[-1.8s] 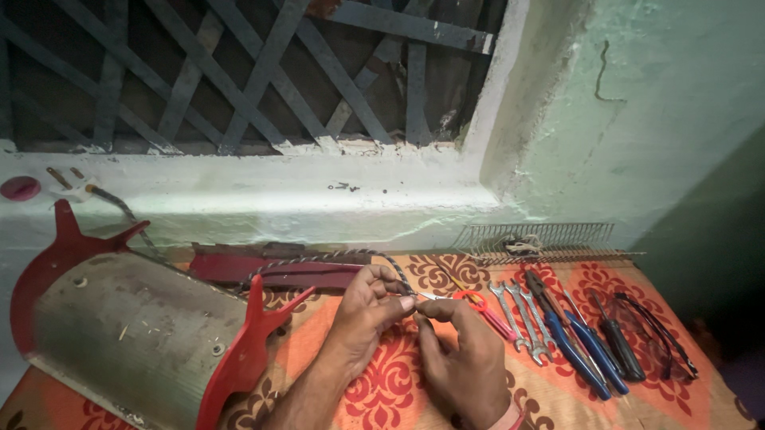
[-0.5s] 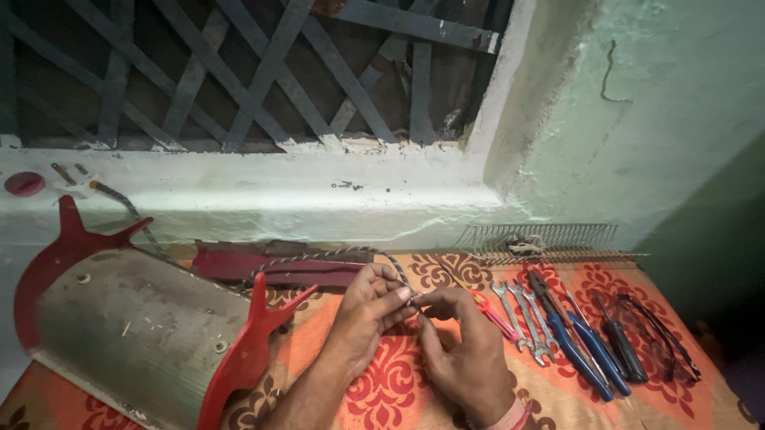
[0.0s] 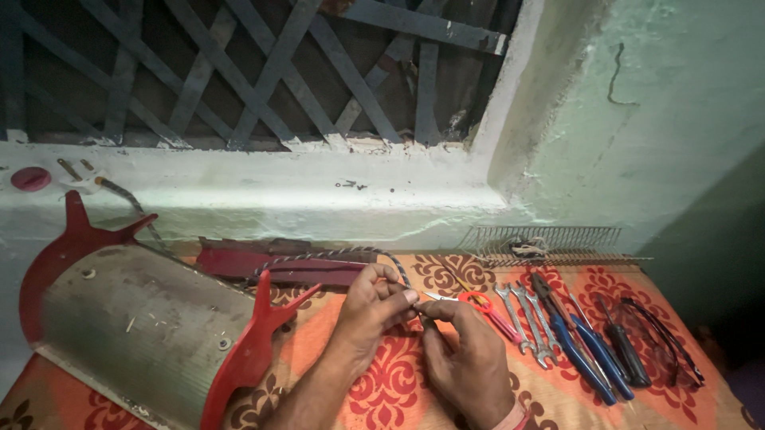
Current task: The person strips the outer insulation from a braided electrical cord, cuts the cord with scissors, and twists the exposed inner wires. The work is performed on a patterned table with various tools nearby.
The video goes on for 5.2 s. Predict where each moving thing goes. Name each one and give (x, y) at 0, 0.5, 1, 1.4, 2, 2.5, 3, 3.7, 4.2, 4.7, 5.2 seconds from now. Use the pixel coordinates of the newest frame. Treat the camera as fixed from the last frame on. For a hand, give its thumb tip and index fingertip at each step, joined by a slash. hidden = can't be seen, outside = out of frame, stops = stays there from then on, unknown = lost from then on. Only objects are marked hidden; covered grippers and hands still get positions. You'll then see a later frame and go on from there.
left hand: (412, 293)/(398, 279) (415, 294)/(402, 282) (414, 299)/(403, 283) (407, 296)/(410, 282) (412, 301)/(408, 280) (411, 303)/(409, 277) (410, 297)/(411, 280) (410, 301)/(408, 278) (406, 295)/(407, 281) (411, 303)/(394, 271) (411, 363)/(425, 333)
right hand: (428, 326)/(434, 309) (426, 318)/(438, 304) (426, 313)/(437, 287) (427, 309)/(441, 290) (427, 304)/(439, 284) (422, 305)/(436, 283) (431, 297)/(444, 278) (451, 318)/(442, 302) (441, 364)/(433, 355) (454, 355)/(452, 350) (452, 366)/(454, 357)

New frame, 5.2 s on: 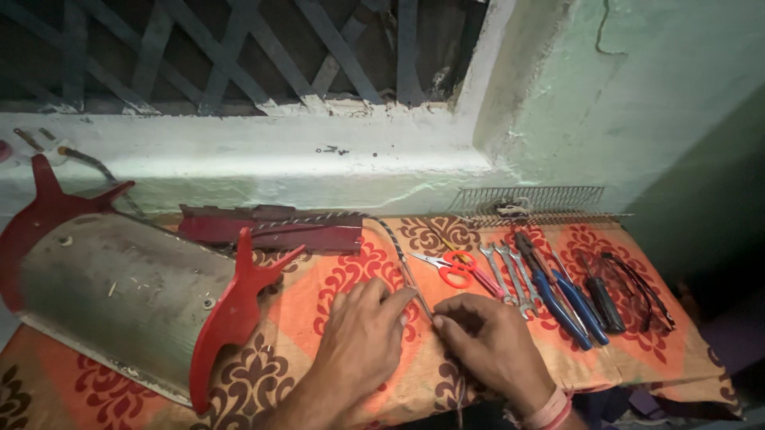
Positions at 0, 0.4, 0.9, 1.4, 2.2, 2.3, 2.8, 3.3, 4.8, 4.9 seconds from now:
left hand: (397, 320)/(410, 291) (405, 315)/(409, 284) (406, 311)/(403, 277) (408, 380)/(408, 343) (401, 307)/(409, 278) (394, 287)/(412, 261) (399, 280)/(406, 275) (396, 278)/(402, 278) (429, 317)/(411, 291) (429, 314)/(425, 293)
right hand: (437, 321)/(439, 313) (425, 311)/(435, 303) (435, 297)/(435, 301) (457, 348)/(455, 341) (463, 356)/(455, 346) (461, 356)/(455, 345) (436, 344)/(448, 333) (444, 337)/(453, 333) (453, 357)/(459, 347) (453, 359)/(462, 352)

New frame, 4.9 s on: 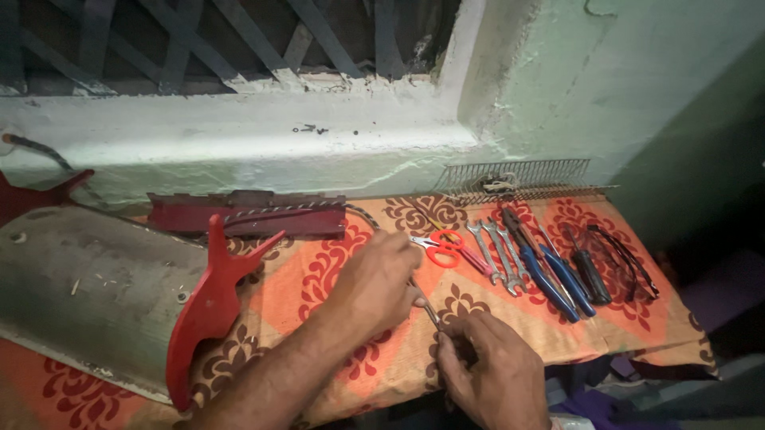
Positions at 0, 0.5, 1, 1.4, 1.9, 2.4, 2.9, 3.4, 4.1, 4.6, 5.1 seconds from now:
left hand: (418, 294)/(413, 273) (428, 322)/(435, 309) (426, 320)/(427, 317) (426, 318)/(432, 316) (426, 323)/(431, 319) (418, 325)/(425, 319) (420, 326)/(423, 316) (419, 331)/(420, 324) (418, 331)/(425, 320) (420, 330)/(434, 318) (425, 333)/(431, 320)
right hand: (444, 339)/(453, 331) (453, 350)/(461, 329) (449, 357)/(471, 345) (455, 355)/(468, 344) (459, 354)/(466, 344) (457, 342)/(477, 337) (458, 342)/(460, 326) (452, 338)/(466, 327) (460, 324)/(478, 277) (471, 330)/(479, 293) (476, 349)/(472, 330)

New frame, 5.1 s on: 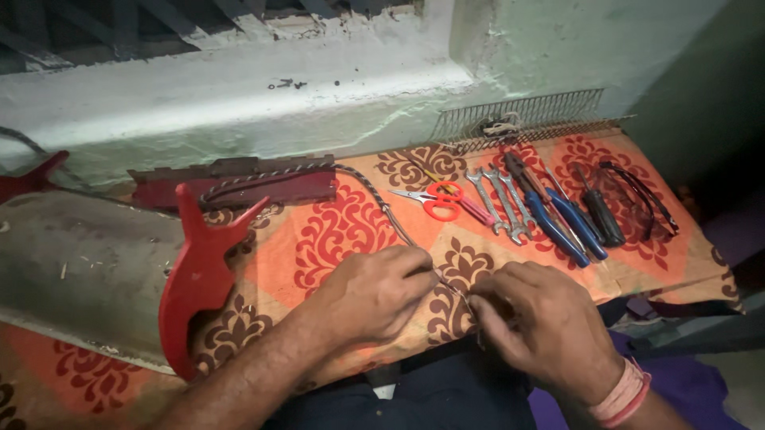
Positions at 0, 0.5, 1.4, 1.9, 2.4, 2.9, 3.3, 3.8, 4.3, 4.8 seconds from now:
small orange-handled scissors: (432, 199) (432, 199) (430, 198) (457, 252) (499, 280) (500, 282) (499, 282) stops
left hand: (425, 293)/(431, 280) (420, 302)/(430, 285) (415, 309)/(433, 290) (409, 309)/(439, 290) (410, 312)/(440, 290) (409, 311)/(441, 290) (408, 312)/(440, 289) (412, 309)/(442, 288) stops
right hand: (480, 307)/(475, 288) (465, 308)/(470, 295) (448, 208)/(454, 194) (488, 256)/(483, 233) (524, 293)/(518, 263) (525, 294)/(521, 265) (524, 295)/(519, 266) (522, 293)/(515, 265) (525, 298)/(520, 275) (525, 300)/(518, 273)

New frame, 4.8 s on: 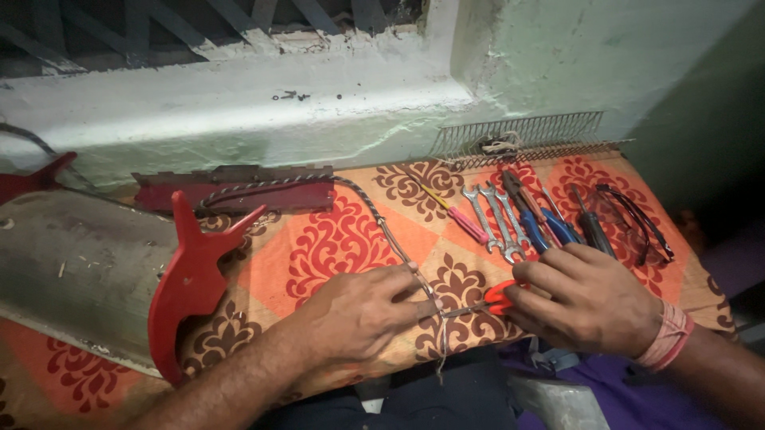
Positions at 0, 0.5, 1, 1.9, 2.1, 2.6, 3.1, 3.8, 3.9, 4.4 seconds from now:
left hand: (407, 323)/(435, 307) (403, 322)/(438, 304) (402, 321)/(439, 305) (403, 323)/(436, 308) (404, 323)/(434, 308) (403, 323)/(435, 305) (415, 331)/(434, 308) (440, 339)/(430, 304) stops

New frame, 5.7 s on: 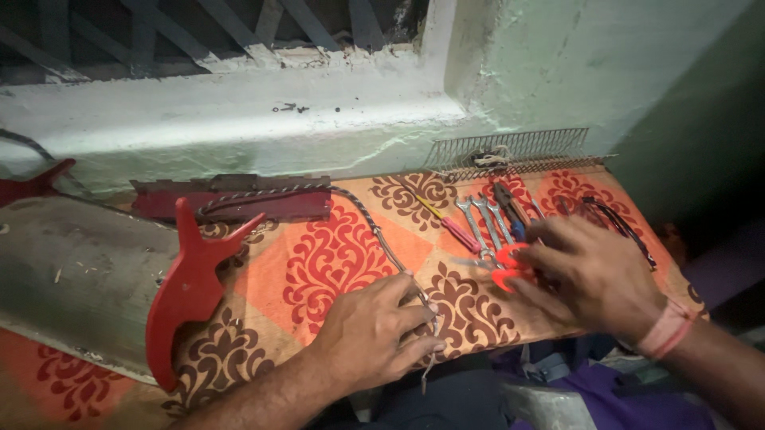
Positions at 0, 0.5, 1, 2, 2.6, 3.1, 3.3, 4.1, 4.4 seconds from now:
braided electrical cord: (359, 204) (359, 203) (356, 203) (356, 202) (336, 194) (346, 192) stops
small orange-handled scissors: (500, 265) (415, 232) (412, 236) (412, 236) (412, 236) (412, 236) (412, 236) (412, 236) hidden
left hand: (436, 348)/(425, 320) (437, 348)/(426, 320) (438, 350)/(429, 317) (399, 277)/(410, 269) (386, 219)/(386, 201) (389, 216)/(387, 206) (382, 214)/(384, 208) (386, 226)/(389, 225) (382, 221)/(385, 223)
right hand: (514, 283)/(525, 263) (427, 240)/(437, 226) (465, 325)/(443, 315) (463, 267)/(454, 265) (417, 210)/(405, 195) (404, 213)/(402, 199) (402, 217)/(397, 196) (400, 219)/(399, 221) (403, 230)/(396, 211)

